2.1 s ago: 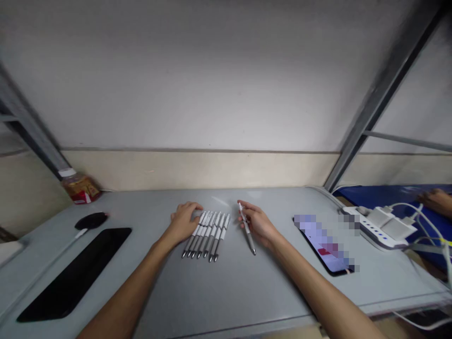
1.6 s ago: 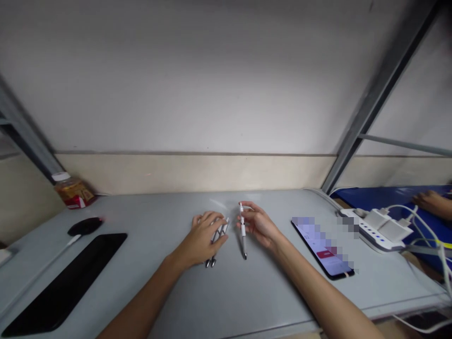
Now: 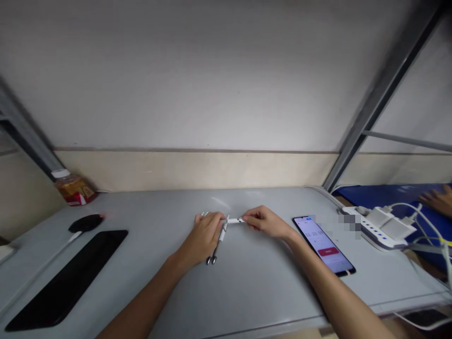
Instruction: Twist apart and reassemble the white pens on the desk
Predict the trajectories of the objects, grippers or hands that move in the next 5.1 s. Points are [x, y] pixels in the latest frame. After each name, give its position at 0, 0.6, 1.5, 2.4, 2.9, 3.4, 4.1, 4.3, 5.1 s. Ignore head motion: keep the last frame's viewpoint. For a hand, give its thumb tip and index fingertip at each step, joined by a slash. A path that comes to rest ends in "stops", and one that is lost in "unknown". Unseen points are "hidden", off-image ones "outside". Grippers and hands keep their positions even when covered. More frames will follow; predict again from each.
white pen with gray grip: [229, 221] [225, 222] [234, 230] [228, 227] [233, 230] [228, 225] [236, 214] [238, 215] [235, 222]
left hand: [222, 223]/[227, 225] [219, 218]/[217, 230] [222, 232]/[229, 238] [224, 224]/[224, 235] [221, 230]/[227, 235] [223, 222]/[225, 231] [221, 229]/[227, 210] [217, 230]/[224, 213] [228, 228]/[232, 222]
right hand: [244, 219]/[249, 230] [241, 222]/[230, 220] [234, 237]/[234, 242] [230, 230]/[233, 230] [231, 237]/[231, 244] [228, 231]/[232, 225] [247, 217]/[244, 218] [246, 218]/[244, 217] [237, 227]/[234, 223]

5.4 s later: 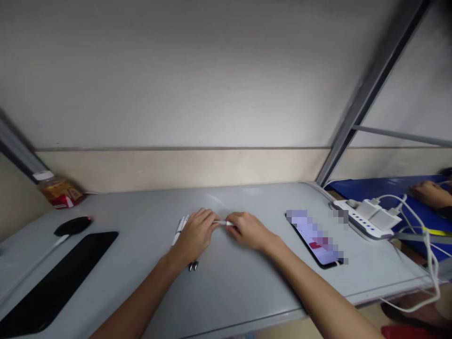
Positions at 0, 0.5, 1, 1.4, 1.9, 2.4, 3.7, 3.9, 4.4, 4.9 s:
white pen with gray grip: [225, 223] [225, 221] [222, 221] [223, 222] [222, 223] [223, 223] [220, 209] [221, 211] [222, 218] [221, 221]
left hand: [218, 223]/[220, 225] [218, 225]/[221, 223] [218, 223]/[216, 232] [220, 225]/[219, 230] [219, 224]/[218, 231] [219, 225]/[219, 231] [213, 216]/[222, 210] [213, 217]/[221, 212] [217, 221]/[219, 222] [218, 224]/[219, 229]
right hand: [228, 227]/[230, 229] [229, 226]/[229, 228] [225, 223]/[226, 224] [226, 225]/[225, 224] [226, 224]/[224, 227] [228, 225]/[224, 224] [242, 204]/[238, 205] [241, 210]/[236, 209] [231, 220]/[225, 217] [227, 223]/[221, 220]

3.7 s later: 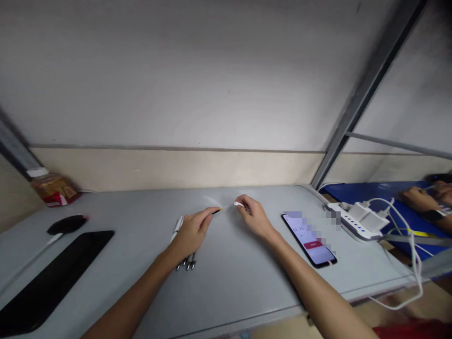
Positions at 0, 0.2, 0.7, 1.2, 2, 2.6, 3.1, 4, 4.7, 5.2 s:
white pen with gray grip: [218, 210] [219, 212] [220, 219] [219, 222] [218, 220] [217, 219] [216, 217] [215, 217] [211, 219] [212, 220]
left hand: [211, 217]/[220, 211] [211, 217]/[219, 213] [215, 222]/[217, 223] [216, 224]/[216, 229] [215, 223]/[216, 228] [214, 222]/[216, 228] [212, 221]/[214, 224] [211, 220]/[212, 225] [208, 220]/[208, 228] [204, 220]/[205, 227]
right hand: [240, 205]/[236, 206] [239, 211]/[234, 210] [229, 220]/[223, 218] [225, 223]/[219, 221] [231, 223]/[225, 220] [233, 222]/[230, 219] [233, 217]/[232, 218] [232, 219]/[230, 215] [230, 219]/[229, 222] [227, 215]/[233, 229]

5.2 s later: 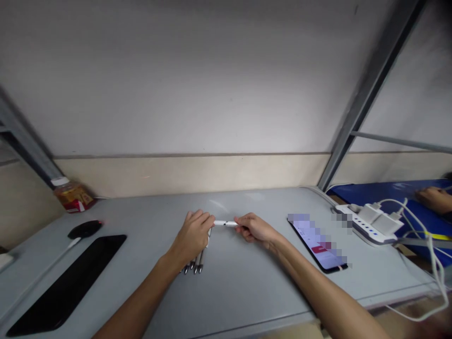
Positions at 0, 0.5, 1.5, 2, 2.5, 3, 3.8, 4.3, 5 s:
white pen with gray grip: [218, 223] [257, 215] [256, 217] [257, 217] [257, 219] [257, 217] [256, 234] [263, 237] [267, 245]
white pen with gray grip: [205, 248] [205, 248] [205, 248] [212, 240] [213, 237] [213, 236] [208, 222] [205, 220] [220, 225]
left hand: [210, 224]/[211, 230] [214, 225]/[214, 224] [212, 229]/[211, 229] [215, 234]/[215, 233] [218, 237]/[221, 236] [217, 237]/[223, 234] [207, 214]/[210, 213] [210, 219]/[214, 212] [221, 229]/[227, 228]
right hand: [233, 218]/[239, 232] [255, 197]/[252, 194] [253, 197]/[252, 195] [253, 198]/[253, 195] [253, 197]/[254, 196] [255, 195]/[256, 197] [248, 215]/[250, 215] [256, 221]/[257, 220] [237, 226]/[234, 211]

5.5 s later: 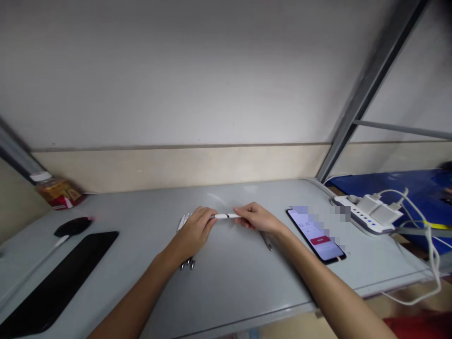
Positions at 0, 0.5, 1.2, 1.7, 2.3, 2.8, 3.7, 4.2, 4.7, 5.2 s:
right hand: [234, 209]/[237, 226] [233, 208]/[238, 225] [233, 210]/[236, 223] [234, 211]/[236, 218] [235, 211]/[236, 220] [234, 218]/[231, 216] [245, 211]/[240, 210] [236, 214]/[230, 211] [235, 206]/[229, 215] [233, 213]/[231, 210]

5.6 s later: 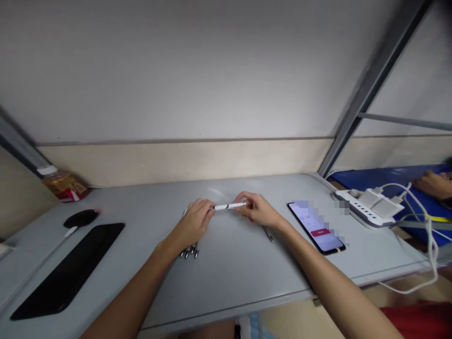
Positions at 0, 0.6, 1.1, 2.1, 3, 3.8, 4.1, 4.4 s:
white pen with gray grip: [218, 207] [218, 208] [218, 208] [254, 198] [260, 199] [262, 197] stops
white pen with gray grip: [198, 236] [198, 236] [198, 236] [198, 236] [205, 230] [216, 234] stops
left hand: [214, 211]/[217, 212] [215, 211]/[217, 213] [215, 212]/[215, 217] [215, 214]/[215, 205] [214, 217]/[211, 214] [222, 225]/[221, 218] [223, 226]/[226, 216] [222, 225]/[222, 211]
right hand: [235, 210]/[236, 208] [235, 211]/[235, 207] [235, 206]/[238, 214] [256, 181]/[251, 184] [258, 181]/[256, 176] [260, 180]/[258, 175] [260, 180]/[257, 175] [262, 178]/[262, 176]

